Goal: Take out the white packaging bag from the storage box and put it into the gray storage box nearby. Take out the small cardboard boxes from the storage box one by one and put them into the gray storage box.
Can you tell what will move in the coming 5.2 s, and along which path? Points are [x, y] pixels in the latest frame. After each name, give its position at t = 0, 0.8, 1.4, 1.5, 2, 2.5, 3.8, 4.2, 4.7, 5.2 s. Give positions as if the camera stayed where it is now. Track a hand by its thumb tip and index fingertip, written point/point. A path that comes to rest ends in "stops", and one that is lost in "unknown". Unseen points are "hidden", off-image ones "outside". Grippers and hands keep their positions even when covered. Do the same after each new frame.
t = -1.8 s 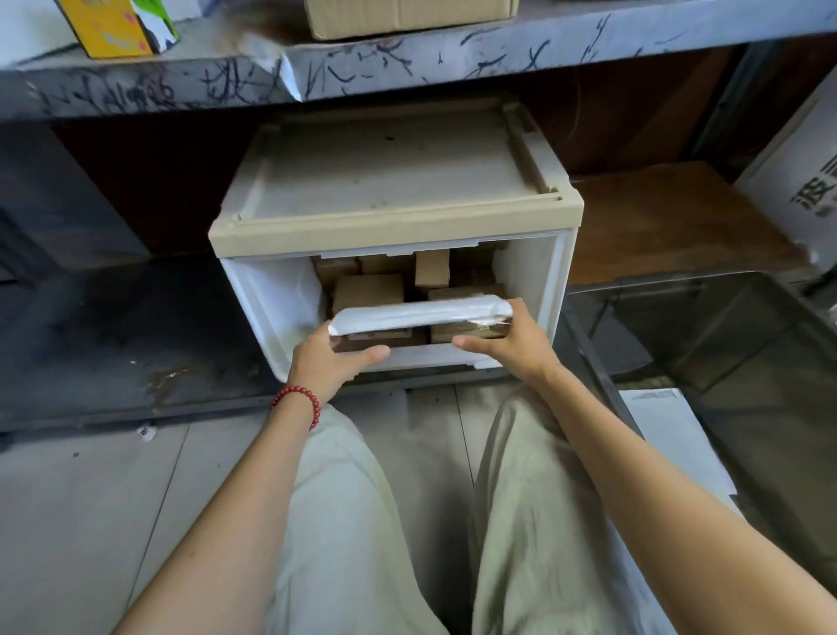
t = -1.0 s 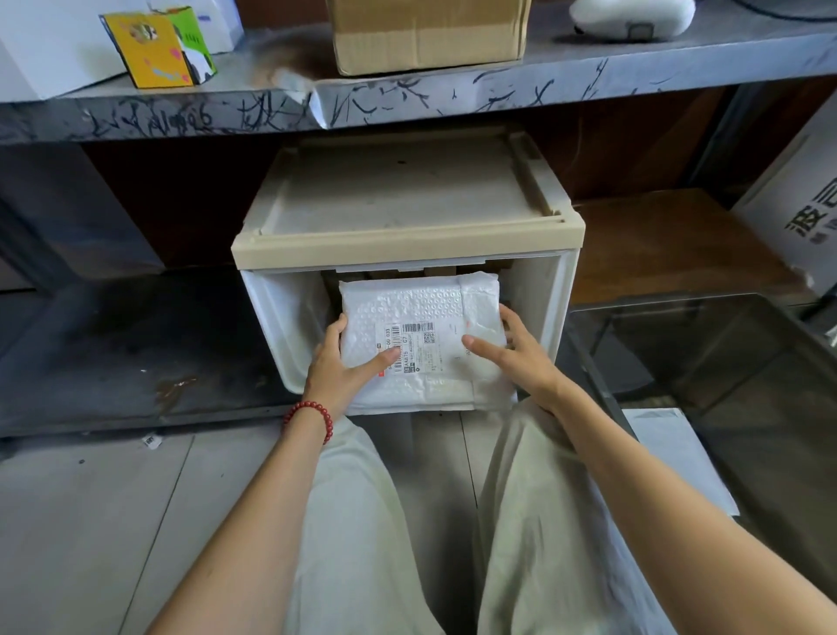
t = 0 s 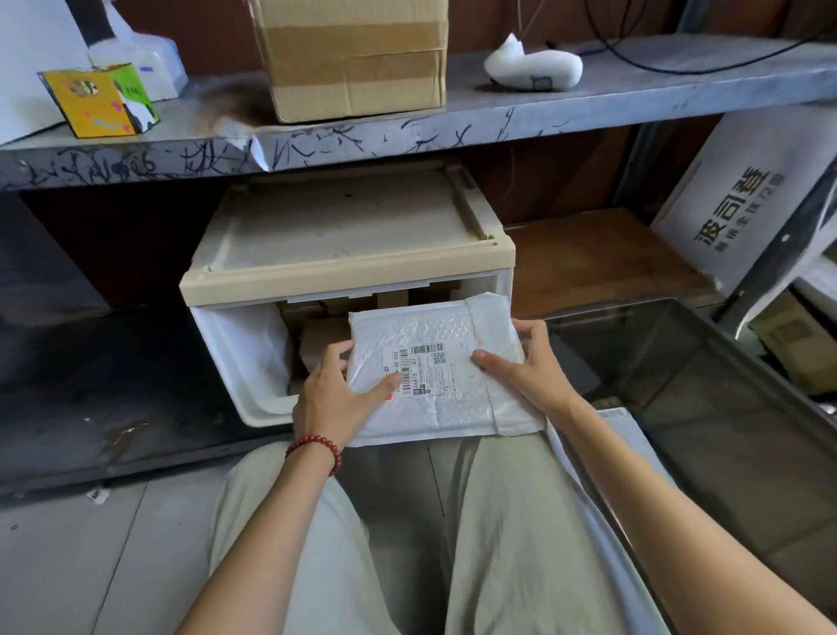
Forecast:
white padded packaging bag: [438, 369] [665, 409] [627, 438] [590, 440] [590, 440] [590, 440] hidden hidden hidden hidden
yellow-brown taped box with blue-marked label: [426, 346] [426, 346] [426, 346] [426, 346] [426, 346] [426, 346] [423, 346] [417, 339] [401, 337] [387, 363]
left hand: [403, 371]/[356, 343] [594, 382]/[585, 350] [564, 369]/[554, 352] [557, 368]/[547, 352] [509, 364]/[499, 352] [392, 384]/[376, 361] [411, 373]/[379, 346] [397, 350]/[382, 343] [385, 353]/[361, 350] [374, 384]/[333, 350]
right hand: [474, 352]/[507, 327] [726, 433]/[758, 440] [663, 466]/[696, 474] [638, 478]/[653, 475] [589, 400]/[600, 400] [441, 354]/[453, 333] [424, 352]/[463, 346] [428, 347]/[450, 334] [426, 355]/[440, 339] [440, 366]/[433, 344]

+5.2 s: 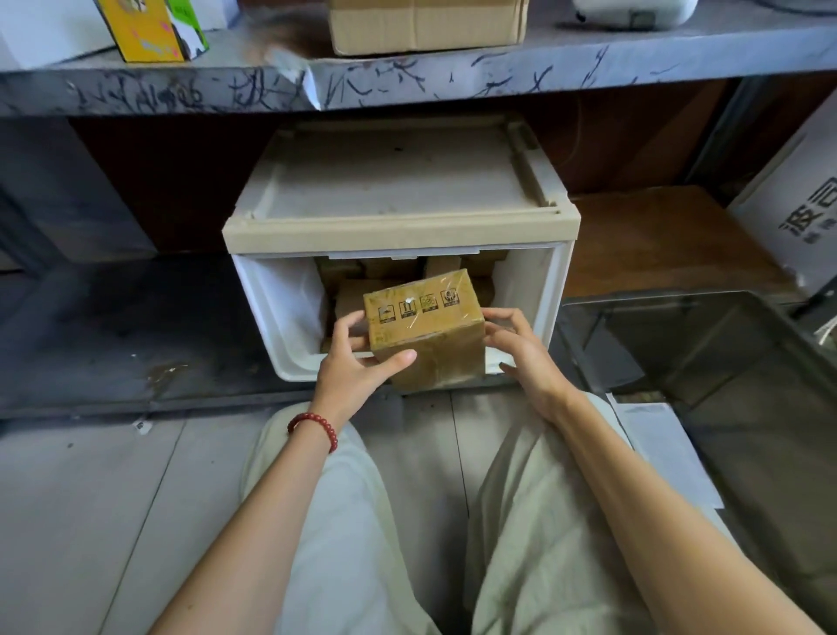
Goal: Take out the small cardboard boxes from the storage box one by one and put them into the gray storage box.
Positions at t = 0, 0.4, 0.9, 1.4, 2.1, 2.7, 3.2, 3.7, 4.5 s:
yellow-brown taped box with blue-marked label: [426, 331] [418, 335] [406, 325] [417, 339] [412, 352] [407, 356] [424, 335] [513, 304] [783, 431]
left hand: [412, 352]/[371, 313] [422, 361]/[357, 300] [404, 349]/[356, 310] [381, 333]/[360, 333] [341, 325]/[353, 336] [340, 334]/[335, 327] [373, 337]/[346, 304] [461, 258]/[440, 233] [717, 382]/[710, 350]
right hand: [483, 341]/[477, 316] [471, 359]/[459, 314] [461, 356]/[466, 313] [469, 342]/[498, 310] [476, 313]/[482, 315] [472, 312]/[452, 338] [499, 304]/[466, 315] [557, 311]/[570, 288] outside

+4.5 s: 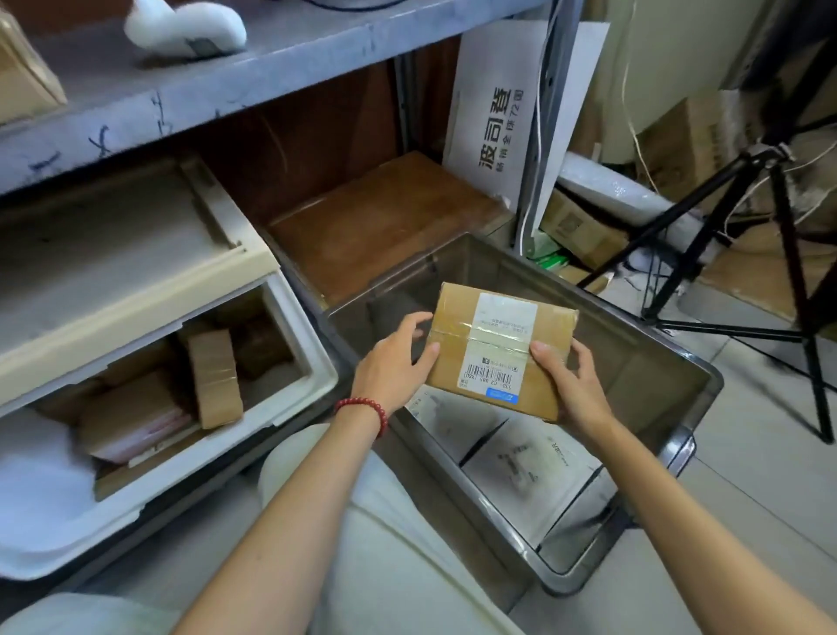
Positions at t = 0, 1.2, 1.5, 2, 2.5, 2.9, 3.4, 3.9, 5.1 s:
yellow-brown taped box with blue-marked label: [500, 350] [471, 346] [468, 349] stops
slim cardboard box with white label: [214, 377] [214, 377] [214, 377] [214, 377] [214, 377] [214, 377] [214, 377] [208, 370] [153, 494]
left hand: [438, 340]/[429, 313] [422, 365]/[411, 346] [422, 366]/[411, 344] [365, 363]/[350, 342] [184, 449]/[164, 431] [144, 485]/[124, 467] [161, 461]/[140, 440] [139, 473]/[120, 453] [104, 505]/[48, 480]
right hand: [531, 344]/[557, 335] [493, 347]/[501, 360] [473, 358]/[479, 358] [424, 350]/[438, 337] [248, 386]/[270, 363] [193, 473]/[222, 410] [203, 422]/[229, 366] [209, 408]/[232, 352] [188, 455]/[207, 396]

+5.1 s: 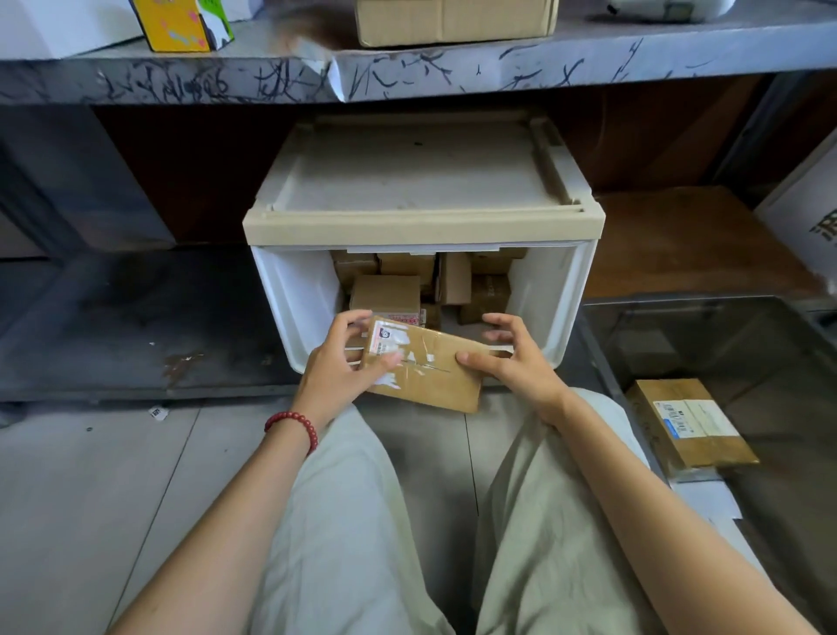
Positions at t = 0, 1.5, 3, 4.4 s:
slim cardboard box with white label: [424, 365] [525, 319] [633, 430] hidden
left hand: [400, 352]/[374, 311] [495, 292]/[460, 251] [662, 374]/[654, 359] [441, 335]/[433, 315]
right hand: [459, 352]/[482, 315] [557, 312]/[573, 284] [662, 440]/[668, 472] [533, 317]/[543, 306]

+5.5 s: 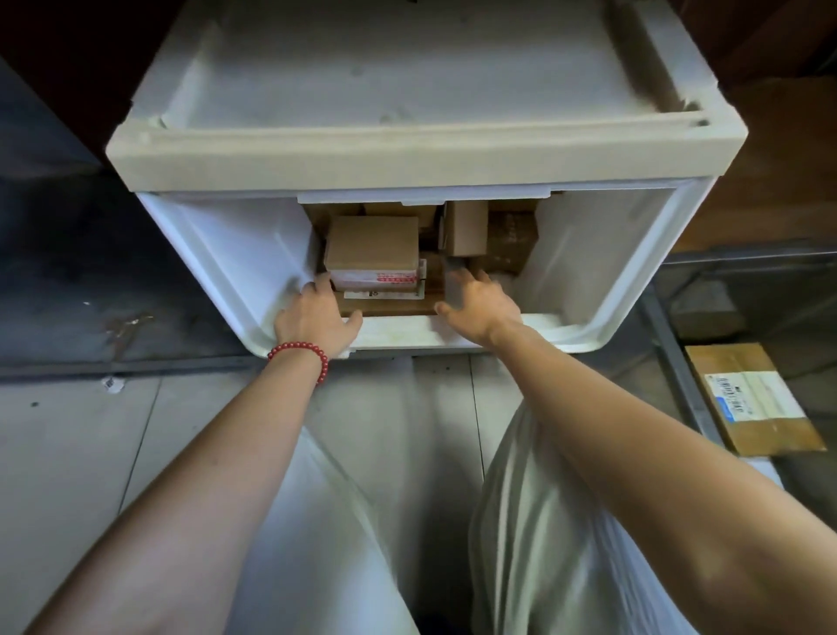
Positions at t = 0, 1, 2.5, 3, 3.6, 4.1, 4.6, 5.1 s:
small cardboard box with red-printed tape: [373, 251] [394, 259] [437, 363] [470, 354] [721, 341] outside [808, 429] [710, 402]
left hand: [357, 307]/[329, 273] [399, 271]/[338, 242] [434, 417]/[380, 340] [459, 407]/[417, 340] [716, 379]/[666, 335] outside [788, 407]/[785, 358] [746, 369]/[754, 358]
right hand: [437, 302]/[448, 265] [418, 272]/[442, 256] [468, 400]/[476, 344] [522, 340]/[536, 328] [808, 314]/[827, 319] outside outside/[811, 444] [723, 415]/[715, 425]

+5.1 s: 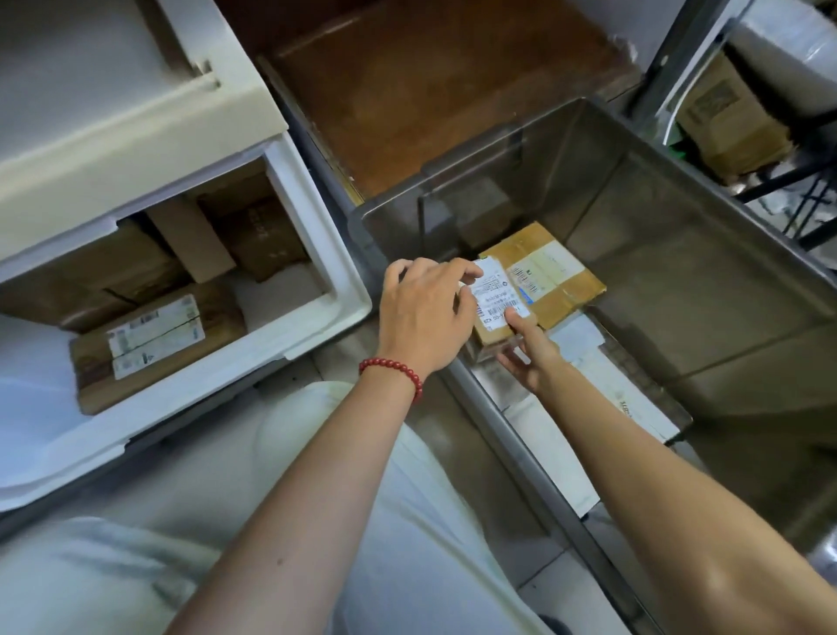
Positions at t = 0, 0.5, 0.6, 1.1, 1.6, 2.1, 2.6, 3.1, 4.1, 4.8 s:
small cardboard box with red-printed tape: [492, 304] [489, 285] stops
long cardboard box with split white label: [157, 343] [157, 343] [157, 343] [157, 343] [157, 343] [157, 343] [157, 343] [157, 343] [169, 330] [141, 338]
left hand: [465, 279]/[474, 262] [476, 281]/[474, 263] [478, 282]/[474, 263] [457, 295]/[449, 258] [226, 365]/[201, 323] [70, 470]/[35, 434] [86, 428]/[48, 394] [99, 408]/[63, 389] [116, 349]/[80, 363] [51, 370]/outside
right hand: [504, 310]/[512, 316] [525, 301]/[514, 307] [529, 305]/[518, 315] [532, 276]/[550, 266] [315, 323]/[348, 272] [157, 401]/[198, 340] [151, 390]/[184, 335] [159, 359]/[194, 320] [181, 331]/[236, 312] [176, 318]/[213, 290]

